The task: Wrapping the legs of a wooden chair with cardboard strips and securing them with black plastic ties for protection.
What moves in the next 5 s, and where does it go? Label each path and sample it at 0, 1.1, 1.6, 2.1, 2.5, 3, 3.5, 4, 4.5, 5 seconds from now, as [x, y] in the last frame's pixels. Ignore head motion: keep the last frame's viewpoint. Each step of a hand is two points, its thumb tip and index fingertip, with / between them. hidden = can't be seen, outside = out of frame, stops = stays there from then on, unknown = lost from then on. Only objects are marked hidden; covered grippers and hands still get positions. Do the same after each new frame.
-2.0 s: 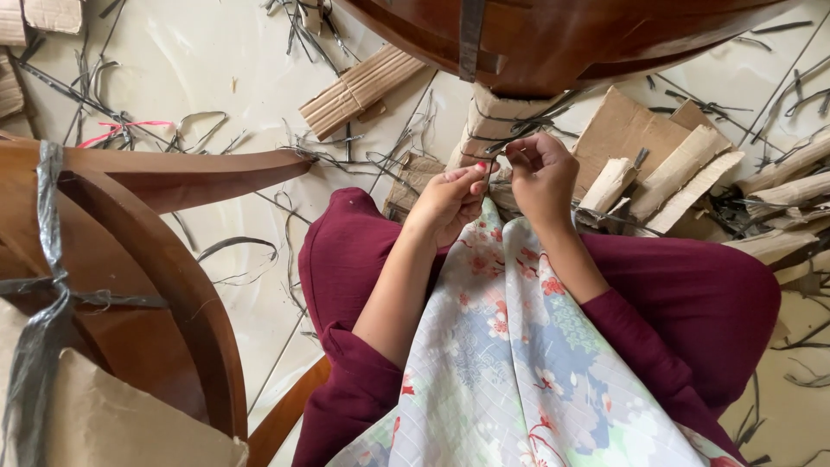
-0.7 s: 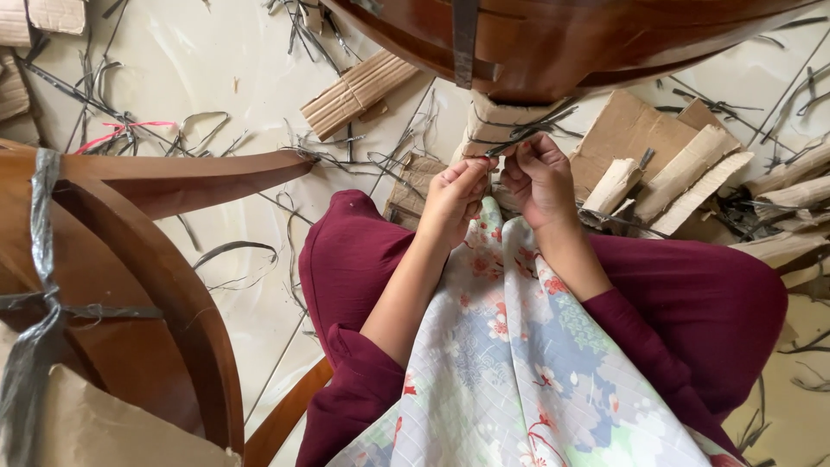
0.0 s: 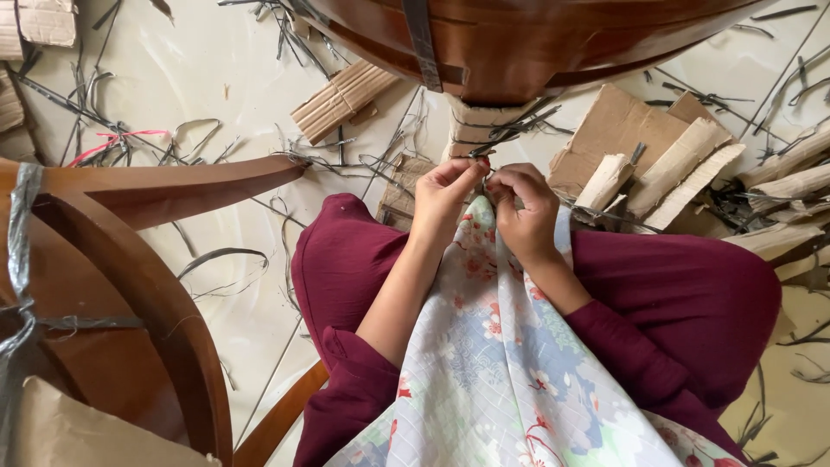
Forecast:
left hand: [486, 165]/[483, 161] [482, 180]/[479, 170] [470, 178]/[480, 166] [481, 175]/[474, 167] [475, 174]/[470, 172] [464, 171]/[466, 177] [517, 224]/[502, 215] [568, 299]/[574, 283] [697, 345]/[711, 338] [797, 354]/[804, 354]
right hand: [490, 176]/[485, 184] [484, 167]/[483, 164] [484, 168]/[482, 166] [487, 161]/[485, 166] [485, 167]/[478, 171] [497, 145]/[505, 159] [571, 239]/[569, 224] [714, 299]/[719, 294] [690, 282]/[690, 271] [752, 286]/[754, 282]

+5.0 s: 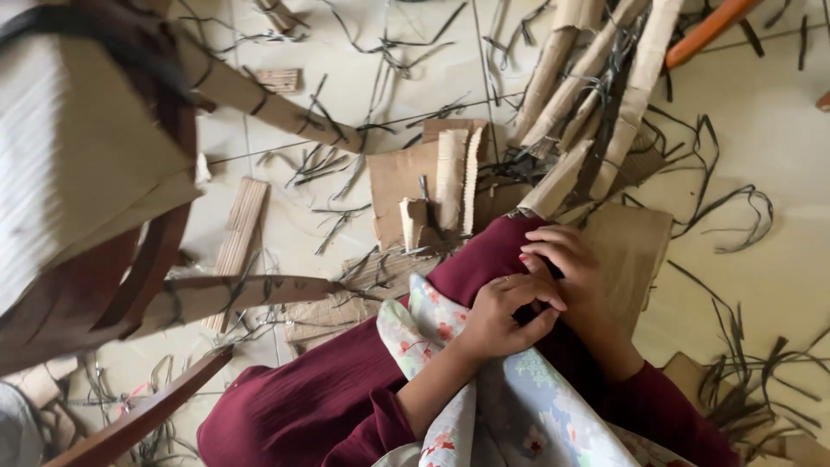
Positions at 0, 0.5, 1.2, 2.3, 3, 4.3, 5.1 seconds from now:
black plastic tie: hidden hidden [568, 191] [405, 393] [313, 400] [331, 349] [297, 366]
left hand: [561, 309]/[565, 305] [571, 270]/[576, 268] [559, 269]/[568, 268] [377, 349]/[368, 326] [288, 393]/[286, 382] [280, 392]/[271, 364] [294, 367]/[285, 346]
right hand: [520, 258]/[523, 251] [590, 225]/[579, 226] [575, 194]/[565, 189] [417, 398]/[401, 402] [326, 403]/[316, 399] [387, 302]/[359, 285] [305, 372]/[315, 371]

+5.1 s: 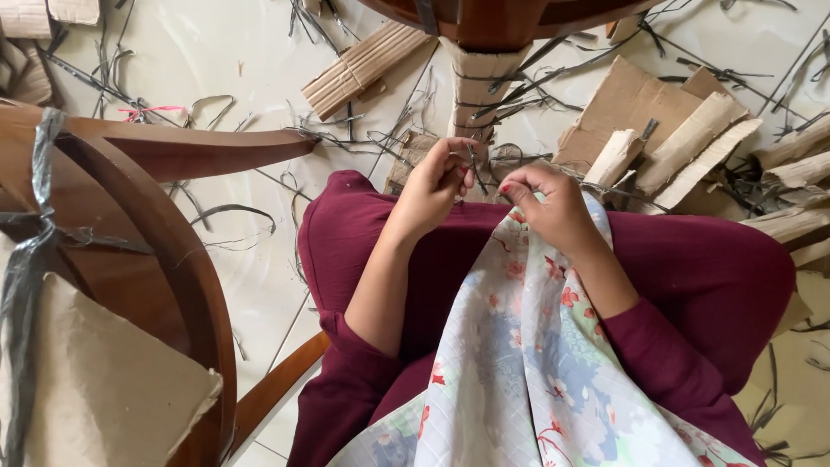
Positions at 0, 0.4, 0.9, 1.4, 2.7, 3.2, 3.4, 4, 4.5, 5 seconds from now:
black plastic tie: [480, 171] [482, 167] [521, 124] [533, 105] [476, 114] [467, 118] [467, 120] [471, 140] [488, 160] [483, 171]
left hand: [462, 171]/[479, 143] [459, 160]/[458, 119] [402, 131]/[394, 107] [385, 96]/[395, 86] [457, 84]/[462, 90] [439, 108]/[445, 96] [441, 118]/[445, 100] [436, 177]/[447, 171] [478, 183]/[478, 184] [482, 169]/[493, 168]
right hand: [498, 184]/[500, 190] [508, 171]/[501, 175] [610, 144]/[597, 149] [650, 108]/[638, 112] [497, 111]/[491, 124] [490, 107]/[487, 130] [483, 112]/[483, 133] [501, 138]/[495, 135] [500, 176]/[501, 172] [485, 186]/[479, 184]

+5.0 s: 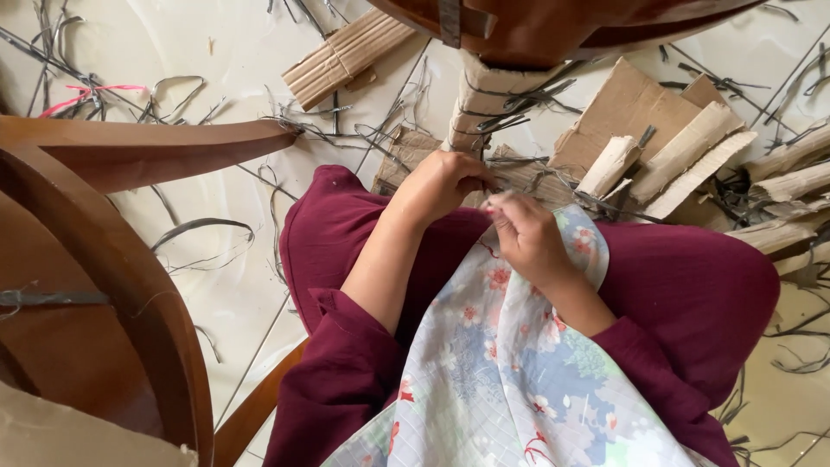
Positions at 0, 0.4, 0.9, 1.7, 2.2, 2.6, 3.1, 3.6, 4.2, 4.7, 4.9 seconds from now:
black plastic tie: [486, 189] [486, 172] [482, 166] [493, 161] [499, 158] [491, 164] [493, 161] [488, 156] [475, 171] [469, 155] [476, 149]
left hand: [483, 186]/[496, 186] [484, 177]/[477, 164] [473, 197]/[478, 193] [483, 181]/[491, 172] [490, 193]/[503, 183] [475, 209]/[491, 201] [475, 206]/[484, 198] [469, 205]/[480, 197] [441, 145]/[451, 163] [427, 137]/[431, 144] [442, 147]/[442, 154]
right hand: [488, 207]/[481, 204] [487, 181]/[487, 177] [474, 171]/[466, 169] [503, 163]/[492, 174] [514, 167]/[506, 167] [480, 180]/[496, 162] [511, 169]/[496, 176] [491, 165]/[495, 175] [512, 168]/[506, 168] [505, 155]/[496, 156] [511, 137]/[512, 148]

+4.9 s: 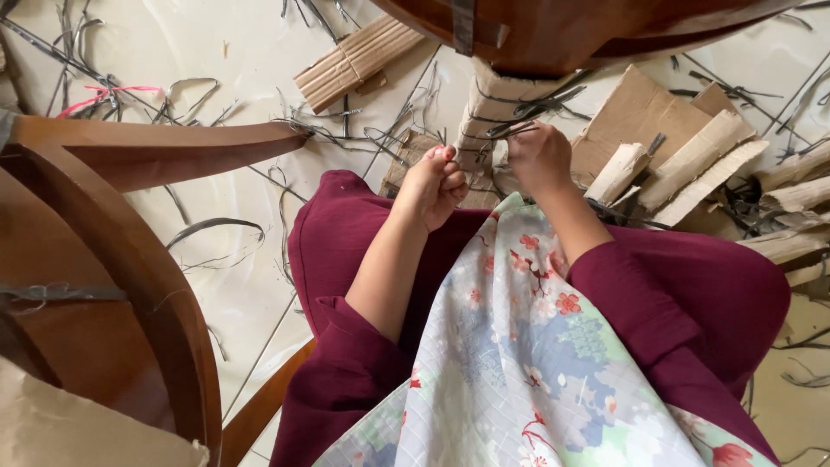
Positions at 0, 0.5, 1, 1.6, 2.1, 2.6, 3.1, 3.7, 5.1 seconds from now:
black plastic tie: [480, 149] [494, 151] [495, 157] [493, 170] [497, 163] [492, 159] [492, 157] [494, 158] [492, 151]
left hand: [446, 147]/[445, 154] [484, 159]/[474, 169] [493, 154]/[488, 156] [492, 161]/[488, 159] [494, 171]/[487, 165] [489, 175]/[486, 166] [485, 172]/[488, 164] [488, 168]/[488, 167] [468, 163]/[471, 163]
right hand: [514, 137]/[516, 148] [515, 165]/[518, 168] [515, 187]/[516, 186] [494, 191]/[493, 177] [501, 166]/[501, 166] [491, 164]/[496, 157] [494, 162]/[502, 157] [496, 163]/[499, 155] [526, 149]/[522, 141]

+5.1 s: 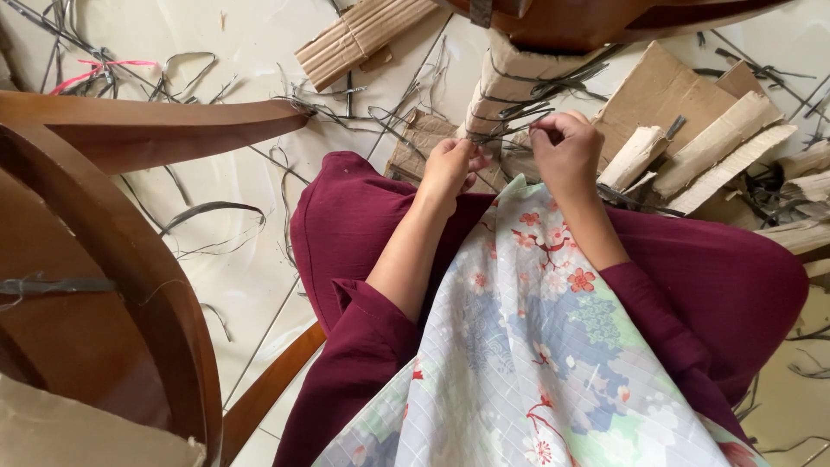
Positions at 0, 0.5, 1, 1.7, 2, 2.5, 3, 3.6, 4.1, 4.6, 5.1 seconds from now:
round wooden chair with cardboard-wrapped legs: [555, 22] [555, 22] [555, 22] [555, 22] [555, 22] [555, 22] outside outside outside outside outside
left hand: [474, 147]/[476, 148] [442, 140]/[430, 128] [442, 142]/[425, 121] [510, 225]/[513, 225] [550, 245]/[555, 236] [506, 128]/[457, 70] [521, 97]/[499, 73] [479, 73]/[464, 39] [384, 23]/outside [358, 18]/outside [345, 18]/outside
right hand: [535, 134]/[531, 126] [562, 141]/[569, 122] [530, 198]/[532, 180] [535, 217]/[537, 206] [531, 212]/[533, 205] [531, 209]/[531, 201] [530, 186]/[528, 178] [542, 185]/[537, 178] [535, 188]/[529, 181] [541, 179]/[536, 175] [520, 165]/[513, 161]

